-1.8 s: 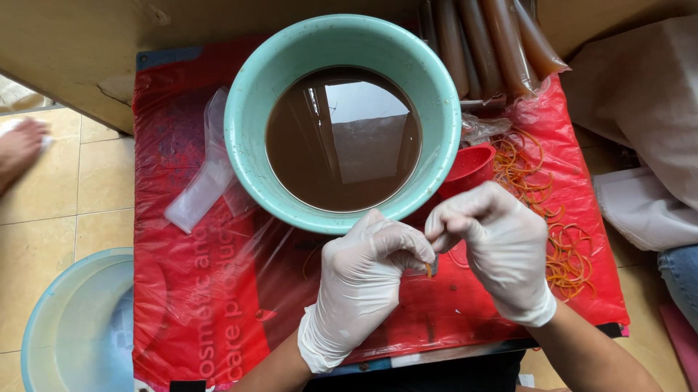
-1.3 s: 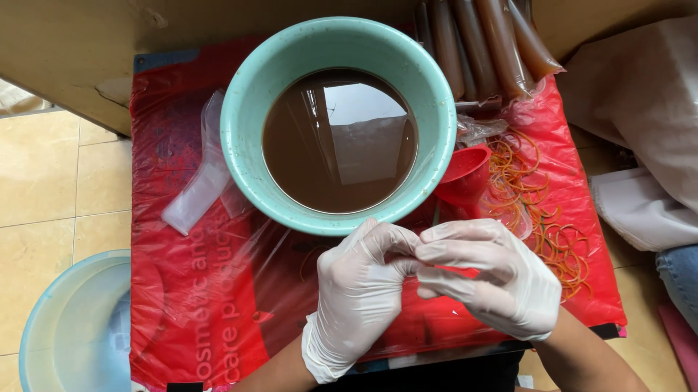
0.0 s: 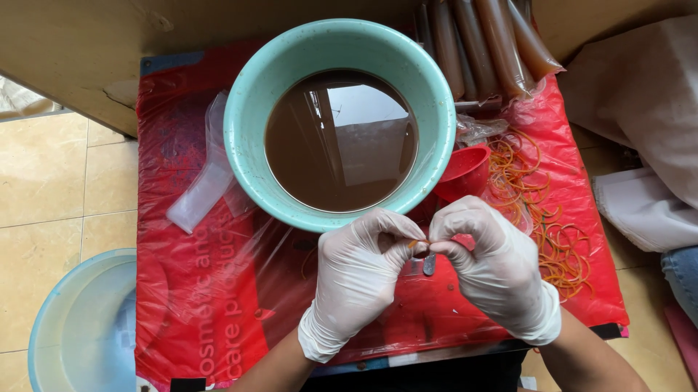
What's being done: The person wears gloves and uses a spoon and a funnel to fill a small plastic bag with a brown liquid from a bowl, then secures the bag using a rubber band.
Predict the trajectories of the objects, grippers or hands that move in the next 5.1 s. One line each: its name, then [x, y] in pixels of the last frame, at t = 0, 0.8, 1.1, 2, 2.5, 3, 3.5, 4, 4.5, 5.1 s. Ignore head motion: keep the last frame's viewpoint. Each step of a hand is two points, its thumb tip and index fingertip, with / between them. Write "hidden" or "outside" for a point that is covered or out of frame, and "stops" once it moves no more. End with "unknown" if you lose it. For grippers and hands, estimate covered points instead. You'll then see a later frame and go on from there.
small plastic bag of brown liquid: [419, 253] [422, 254] [427, 256] [424, 256] [411, 232] [428, 249] [419, 236] [418, 244] [416, 252] [423, 248]
orange rubber band: [416, 245] [425, 241] [430, 247] [430, 238] [413, 227] [429, 244] [426, 236] [420, 256] [417, 272] [429, 253]
left hand: [424, 236]/[417, 240] [417, 236]/[416, 230] [428, 236]/[426, 239] [428, 229]/[425, 225] [409, 215]/[400, 211] [395, 234]/[389, 252] [338, 232]/[353, 246] [379, 231]/[374, 244] [384, 238]/[383, 254] [377, 240]/[375, 256]
right hand: [437, 242]/[440, 241] [422, 241]/[428, 225] [421, 244]/[434, 240] [433, 226]/[433, 225] [454, 232]/[456, 245] [458, 232]/[457, 244] [503, 221]/[486, 226] [448, 244]/[429, 247] [429, 257]/[471, 270] [464, 213]/[505, 249]

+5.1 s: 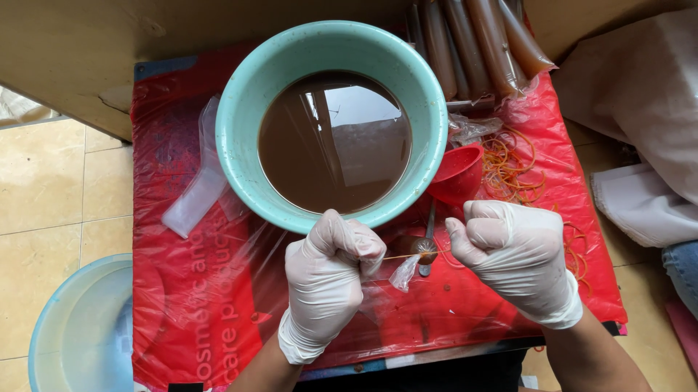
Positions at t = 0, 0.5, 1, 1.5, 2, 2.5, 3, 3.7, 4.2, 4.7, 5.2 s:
small plastic bag of brown liquid: [414, 249] [403, 254] [395, 262] [420, 259] [402, 276] [418, 265] [409, 267] [415, 276] [410, 284] [419, 264] [421, 244]
orange rubber band: [421, 255] [406, 259] [413, 252] [409, 256] [396, 265] [409, 237] [421, 232] [414, 254] [409, 258] [423, 247] [427, 241]
left hand: [368, 242]/[366, 259] [355, 229]/[351, 240] [384, 228]/[370, 240] [369, 242]/[379, 257] [399, 240]/[402, 256] [424, 266]/[398, 235] [408, 260]/[412, 244] [435, 286]/[410, 256] [419, 274]/[417, 241] [423, 265]/[422, 243] [379, 262]/[407, 246]
right hand: [456, 213]/[497, 250] [431, 269]/[443, 273] [436, 226]/[442, 243] [435, 266]/[439, 261] [400, 279]/[402, 274] [406, 248]/[411, 245] [417, 245]/[425, 245] [414, 259]/[412, 252] [411, 261]/[405, 257] [423, 246]/[421, 243] [444, 208]/[453, 211]

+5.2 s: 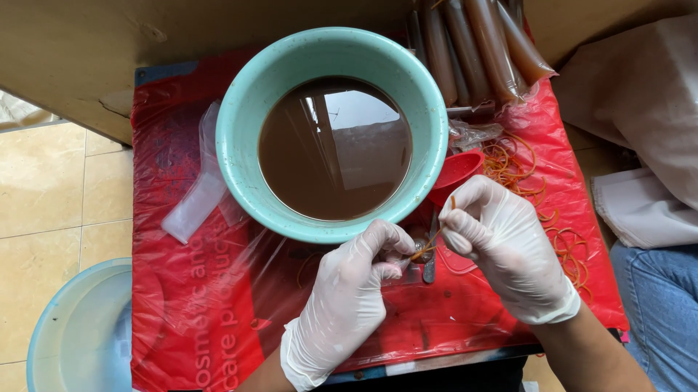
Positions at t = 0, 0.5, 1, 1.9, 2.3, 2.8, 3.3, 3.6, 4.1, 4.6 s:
small plastic bag of brown liquid: [420, 252] [424, 251] [414, 259] [412, 254] [415, 255] [410, 268] [411, 270] [409, 264] [416, 258] [410, 269]
orange rubber band: [425, 249] [438, 221] [418, 246] [401, 247] [405, 256] [396, 252] [392, 250] [408, 259] [412, 256] [431, 255]
left hand: [378, 269]/[406, 254] [401, 264]/[423, 253] [433, 273]/[411, 268] [395, 251]/[392, 253] [396, 250]/[386, 259] [398, 251]/[403, 265] [406, 250]/[399, 264] [390, 253]/[392, 267] [387, 254]/[398, 270] [406, 258]/[407, 255]
right hand: [443, 216]/[452, 219] [433, 224]/[440, 226] [418, 250]/[421, 252] [457, 234]/[434, 246] [462, 234]/[457, 251] [432, 254]/[421, 262] [452, 256]/[454, 284] [460, 223]/[469, 252] [460, 230]/[464, 257] [459, 247]/[453, 272]

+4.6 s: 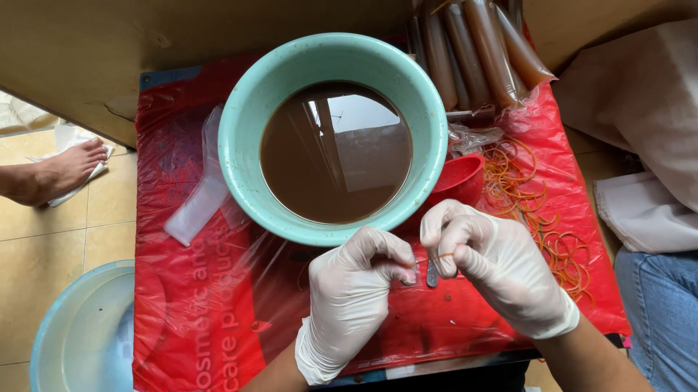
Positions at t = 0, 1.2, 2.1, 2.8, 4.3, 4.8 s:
small plastic bag of brown liquid: [408, 272] [409, 274] [402, 279] [408, 271] [418, 246] [424, 233]
orange rubber band: [430, 258] [411, 259] [414, 259] [409, 257] [425, 242] [429, 232]
left hand: [404, 261]/[406, 258] [408, 256]/[403, 262] [403, 264]/[398, 263] [387, 265]/[401, 261] [342, 259]/[363, 269] [331, 252]/[354, 258]
right hand: [456, 250]/[451, 275] [428, 256]/[429, 257] [403, 265]/[418, 268] [408, 260]/[420, 253] [494, 198]/[500, 204] [520, 173]/[528, 189]

